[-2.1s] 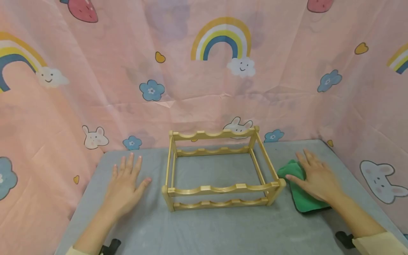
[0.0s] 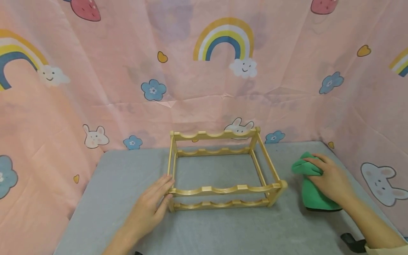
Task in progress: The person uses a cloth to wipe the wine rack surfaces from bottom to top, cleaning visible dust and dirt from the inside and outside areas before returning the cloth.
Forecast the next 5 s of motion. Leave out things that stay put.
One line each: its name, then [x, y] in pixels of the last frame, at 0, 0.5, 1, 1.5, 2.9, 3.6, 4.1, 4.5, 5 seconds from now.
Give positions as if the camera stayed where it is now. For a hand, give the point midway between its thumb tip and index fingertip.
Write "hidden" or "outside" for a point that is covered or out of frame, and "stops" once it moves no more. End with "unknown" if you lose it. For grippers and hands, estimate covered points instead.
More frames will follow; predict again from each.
green cloth: [316, 183] [319, 185] [312, 194] [299, 210] [273, 220] [248, 215] [230, 214] [213, 214] [210, 215]
right hand: [309, 167] [310, 166] [309, 181] [296, 201] [254, 208] [228, 207] [211, 212] [197, 216] [195, 216]

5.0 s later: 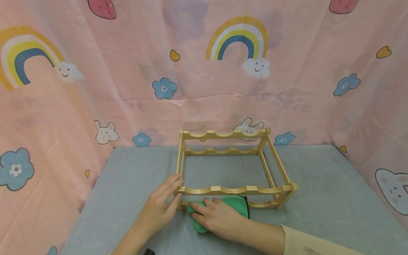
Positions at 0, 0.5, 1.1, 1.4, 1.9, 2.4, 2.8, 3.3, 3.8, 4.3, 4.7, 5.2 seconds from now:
green cloth: [219, 215] [244, 220] [280, 223] [296, 225] [305, 218] [310, 212] [298, 209] [275, 206] [243, 206] [224, 205] [221, 206] [253, 206]
right hand: [203, 216] [225, 213] [259, 212] [272, 213] [286, 215] [296, 208] [285, 201] [259, 199] [227, 199] [206, 198] [201, 201] [231, 198]

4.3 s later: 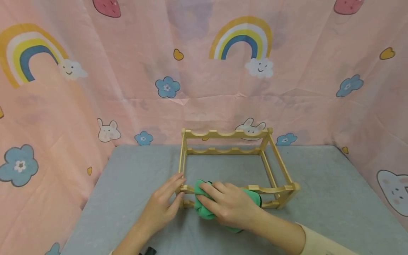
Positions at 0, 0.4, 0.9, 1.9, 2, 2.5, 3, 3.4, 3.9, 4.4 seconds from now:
wooden wine rack: [231, 170] [231, 170] [231, 170] [231, 170] [231, 170] [231, 170] [230, 174] [231, 177] [230, 184] [230, 190]
green cloth: [226, 204] [223, 205] [255, 205] [307, 213] [311, 214] [313, 207] [311, 174] [298, 151] [268, 156] [249, 161]
left hand: [191, 186] [191, 186] [191, 187] [191, 188] [191, 188] [190, 188] [189, 196] [188, 200] [187, 205] [184, 215]
right hand: [208, 197] [203, 200] [233, 198] [284, 199] [288, 199] [293, 190] [291, 161] [275, 141] [247, 151] [231, 158]

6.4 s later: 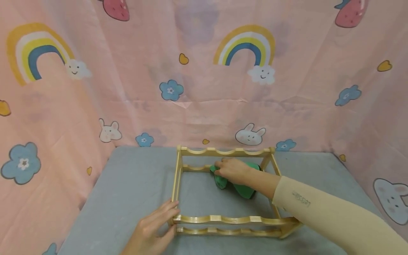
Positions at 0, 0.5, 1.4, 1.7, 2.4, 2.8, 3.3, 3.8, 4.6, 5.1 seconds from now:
green cloth: [237, 180] [216, 177] [229, 180] [225, 179] [211, 180] [208, 169] [221, 168] [245, 165] [251, 167] [228, 163]
right hand: [225, 174] [206, 172] [217, 172] [213, 173] [197, 174] [194, 163] [206, 158] [230, 157] [238, 156] [215, 154]

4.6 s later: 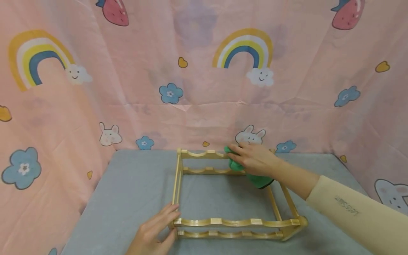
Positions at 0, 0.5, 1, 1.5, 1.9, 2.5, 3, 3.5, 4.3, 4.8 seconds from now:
wooden wine rack: [231, 195] [232, 195] [232, 195] [231, 195] [231, 195] [231, 195] [230, 190] [226, 185] [230, 183] [232, 183]
green cloth: [251, 169] [228, 165] [208, 164] [215, 164] [235, 165] [261, 163] [274, 156] [310, 151] [334, 178] [334, 181]
left hand: [185, 222] [188, 219] [186, 220] [186, 219] [184, 220] [185, 218] [182, 204] [178, 187] [184, 173] [212, 180]
right hand: [238, 158] [215, 157] [196, 156] [202, 159] [220, 156] [248, 153] [259, 145] [298, 138] [324, 162] [322, 166]

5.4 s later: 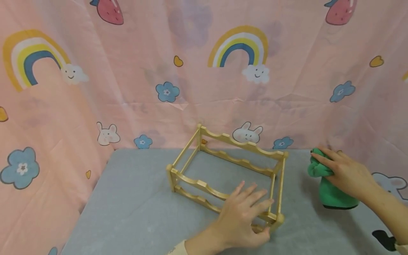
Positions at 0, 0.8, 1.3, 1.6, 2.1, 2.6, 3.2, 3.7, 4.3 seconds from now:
wooden wine rack: [229, 180] [230, 182] [234, 188] [239, 190] [254, 189] [246, 188] [235, 181] stops
green cloth: [332, 181] [333, 182] [334, 182] [335, 182] [338, 181] [342, 184] [336, 184] [327, 186] [319, 203]
left hand: [276, 212] [285, 225] [285, 243] [283, 249] outside [239, 245] [210, 222] [213, 218] [214, 217]
right hand: [319, 164] [321, 167] [323, 166] [325, 166] [328, 166] [331, 168] [325, 167] [317, 167] [319, 187]

